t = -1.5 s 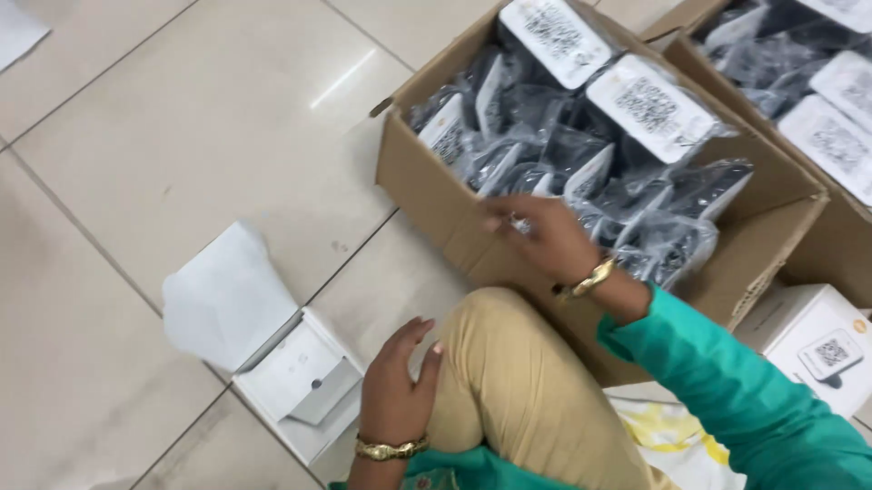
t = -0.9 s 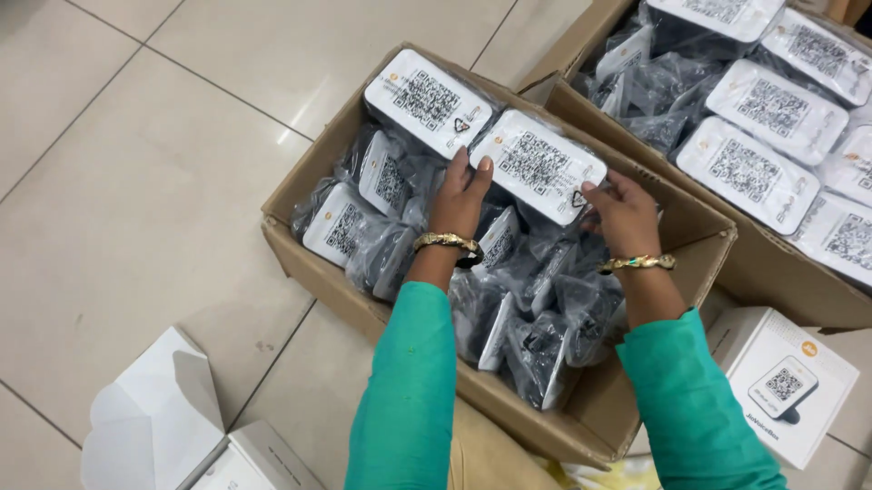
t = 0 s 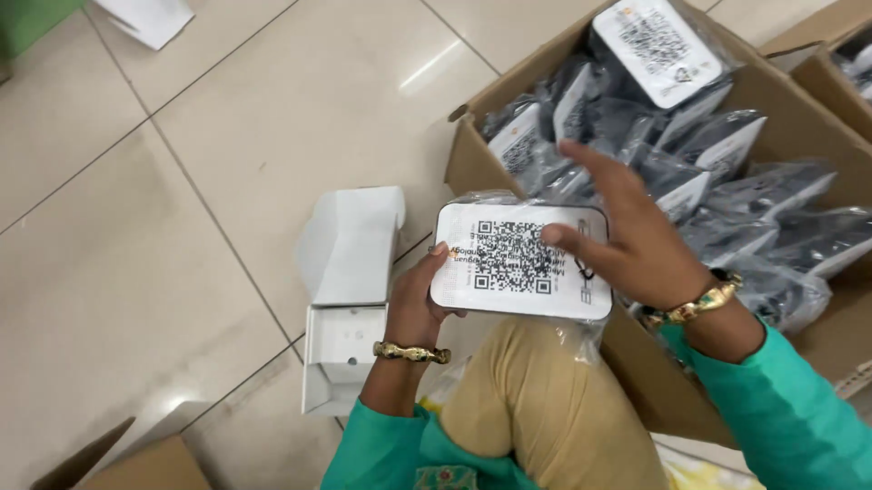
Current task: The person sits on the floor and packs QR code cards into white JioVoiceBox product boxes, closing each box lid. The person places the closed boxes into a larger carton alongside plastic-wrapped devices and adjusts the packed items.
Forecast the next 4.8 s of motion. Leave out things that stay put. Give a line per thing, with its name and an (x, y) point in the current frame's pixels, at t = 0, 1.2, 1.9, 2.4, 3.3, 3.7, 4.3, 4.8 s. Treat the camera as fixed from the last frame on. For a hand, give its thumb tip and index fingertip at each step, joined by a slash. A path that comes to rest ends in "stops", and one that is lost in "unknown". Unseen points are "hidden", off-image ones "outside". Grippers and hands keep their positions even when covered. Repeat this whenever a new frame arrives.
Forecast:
white JioVoiceBox product box: (347, 340) (373, 316) (371, 343) (367, 350) (368, 388) stops
plastic-wrapped QR speaker device: (520, 261) (355, 371) (358, 370) (362, 369) (358, 380) (340, 463) stops
left hand: (437, 251)/(462, 256) (336, 389)/(333, 368) (403, 430)/(330, 357) (398, 424)/(329, 360) (369, 390)/(338, 363) outside outside outside
right hand: (557, 218)/(587, 137) (369, 329)/(389, 308) (367, 341)/(368, 298) (426, 409)/(380, 311) (372, 374)/(357, 336) outside outside outside

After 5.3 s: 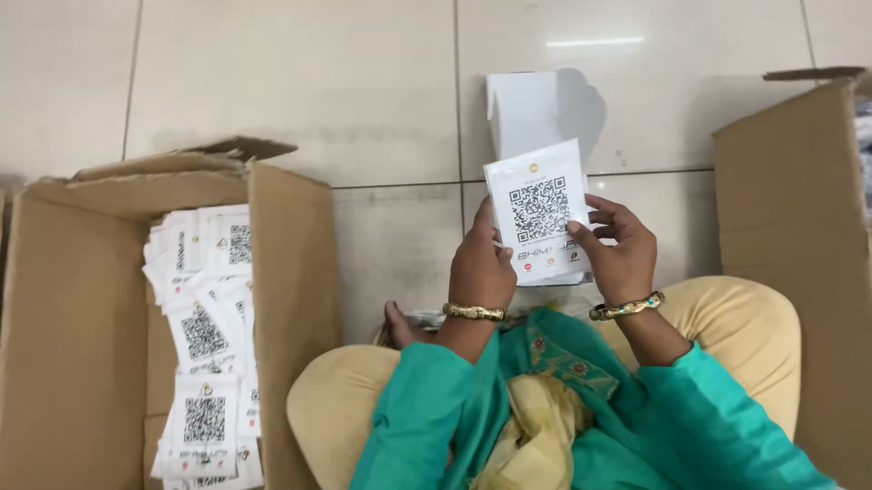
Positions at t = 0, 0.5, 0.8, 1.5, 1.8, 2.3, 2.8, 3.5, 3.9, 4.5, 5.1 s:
white JioVoiceBox product box: (542, 136) (542, 136) (542, 136) (628, 186) (643, 185) (651, 183) (620, 200) (576, 203) (566, 196) (575, 176) (568, 177)
QR code card: (540, 212) (544, 218) (544, 226) (562, 256) hidden hidden hidden hidden hidden hidden hidden
left hand: (509, 250)/(493, 198) (556, 263)/(539, 213) (555, 274)/(533, 219) (533, 222)/(500, 153) (532, 234)/(527, 159) (537, 234)/(533, 158) (514, 244)/(542, 180) (511, 253)/(467, 208) (522, 274)/(498, 236) (515, 235)/(530, 201) (510, 234)/(528, 200)
right hand: (570, 225)/(586, 198) (576, 236)/(580, 215) (624, 109)/(577, 142) (612, 235)/(624, 159) (619, 235)/(629, 159) (622, 233)/(632, 160) (635, 263)/(611, 187) (589, 232)/(626, 195) (574, 278)/(578, 238) (557, 241)/(540, 207) (559, 234)/(538, 205)

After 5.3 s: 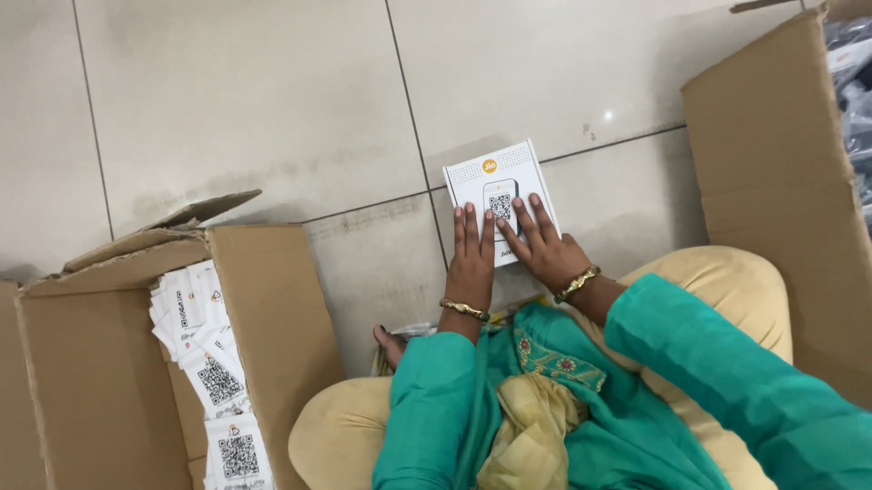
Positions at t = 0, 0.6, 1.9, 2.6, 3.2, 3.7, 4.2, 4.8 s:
white JioVoiceBox product box: (499, 201) (484, 193) outside outside hidden hidden hidden hidden
left hand: (483, 252)/(489, 217) (469, 241)/(462, 233) outside (825, 475)/(871, 423) outside outside outside outside
right hand: (535, 243)/(501, 222) (531, 207)/(532, 224) outside outside (456, 424)/(457, 418) outside outside outside

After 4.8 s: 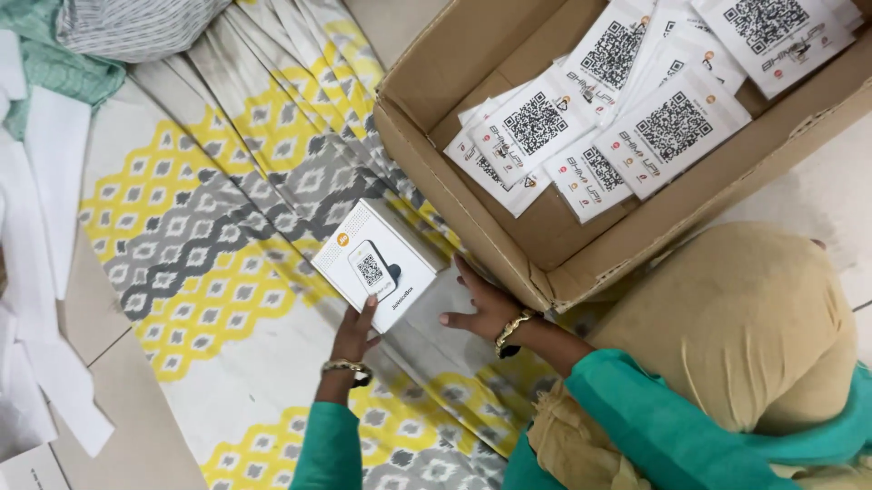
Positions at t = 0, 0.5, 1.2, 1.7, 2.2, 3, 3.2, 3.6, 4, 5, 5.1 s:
white JioVoiceBox product box: (377, 263) (414, 354) outside outside outside outside outside outside outside outside outside
left hand: (378, 302)/(376, 306) (389, 399)/(376, 377) outside outside outside outside outside outside outside outside outside
right hand: (444, 323)/(460, 260) (481, 432)/(477, 370) outside outside outside outside outside outside outside outside outside

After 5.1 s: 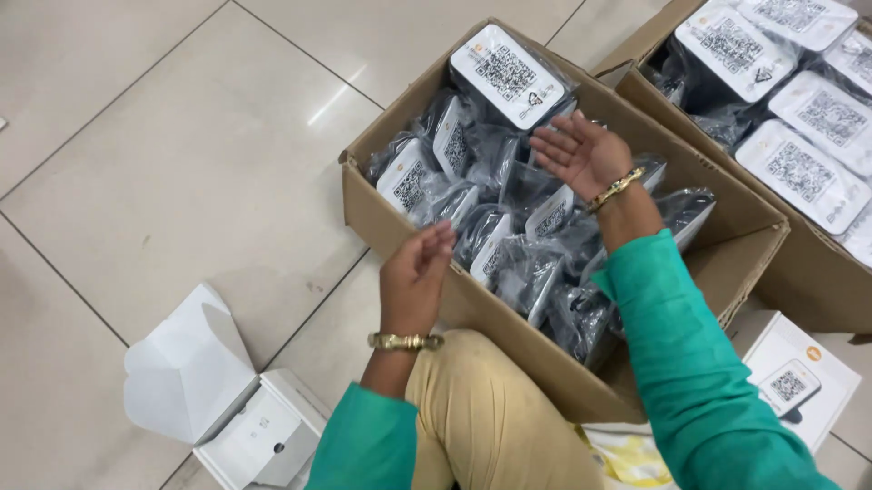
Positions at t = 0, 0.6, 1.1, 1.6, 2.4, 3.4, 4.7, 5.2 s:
white JioVoiceBox product box: (256, 433) (256, 433) (256, 433) (256, 433) (256, 433) (272, 422) (235, 455) (235, 455)
plastic-wrapped QR speaker device: (507, 75) (512, 91) (472, 69) (471, 133) (279, 413) (321, 436) (348, 398) (364, 351)
left hand: (445, 248)/(442, 226) (486, 124)/(460, 119) (477, 124)/(464, 124) (410, 121)/(408, 99) (160, 450)/(179, 419) outside/(258, 463) outside/(244, 483) outside
right hand: (577, 115)/(555, 116) (569, 106)/(534, 127) (504, 95)/(549, 80) (509, 193)/(521, 154) (242, 395)/(241, 332) (276, 427)/(294, 377) (359, 460)/(290, 409) outside

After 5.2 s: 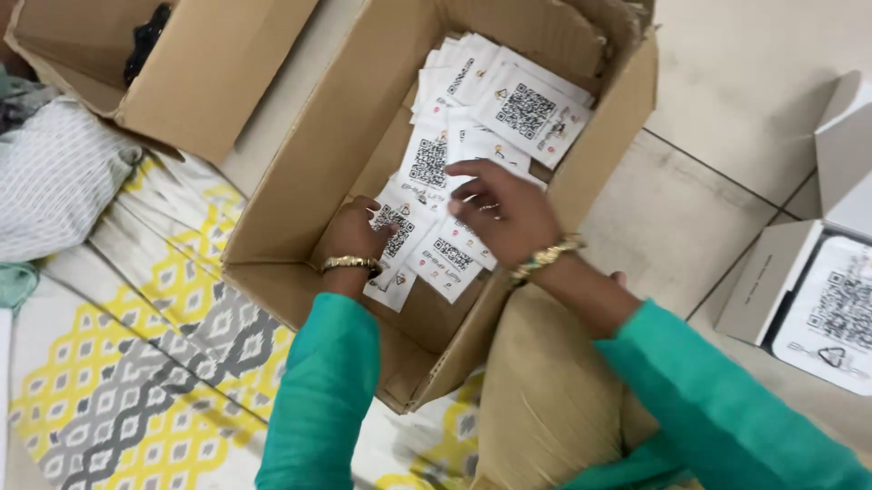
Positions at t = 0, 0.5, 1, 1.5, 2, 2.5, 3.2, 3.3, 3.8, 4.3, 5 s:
white JioVoiceBox product box: (804, 279) (804, 279) (804, 279) (804, 279) (804, 279) (804, 279) (836, 289) (841, 301) (816, 312) (814, 310) (764, 294)
QR code card: (394, 226) (373, 222) (725, 210) (848, 295) (831, 294) (804, 288) (835, 317) (815, 339) hidden hidden hidden
left hand: (397, 223)/(380, 208) (371, 244)/(340, 221) (673, 247)/(672, 159) (791, 325)/(813, 246) (806, 352)/(820, 263) (767, 342)/(828, 282) (806, 329)/(835, 290) (763, 319)/(741, 306) (801, 284)/(866, 211) (814, 276)/(871, 219) (755, 289)/(799, 238)
right hand: (457, 207)/(456, 176) (406, 236)/(420, 200) (755, 247)/(752, 226) (863, 318)/outside (844, 321)/outside outside outside outside outside outside (853, 324)/outside

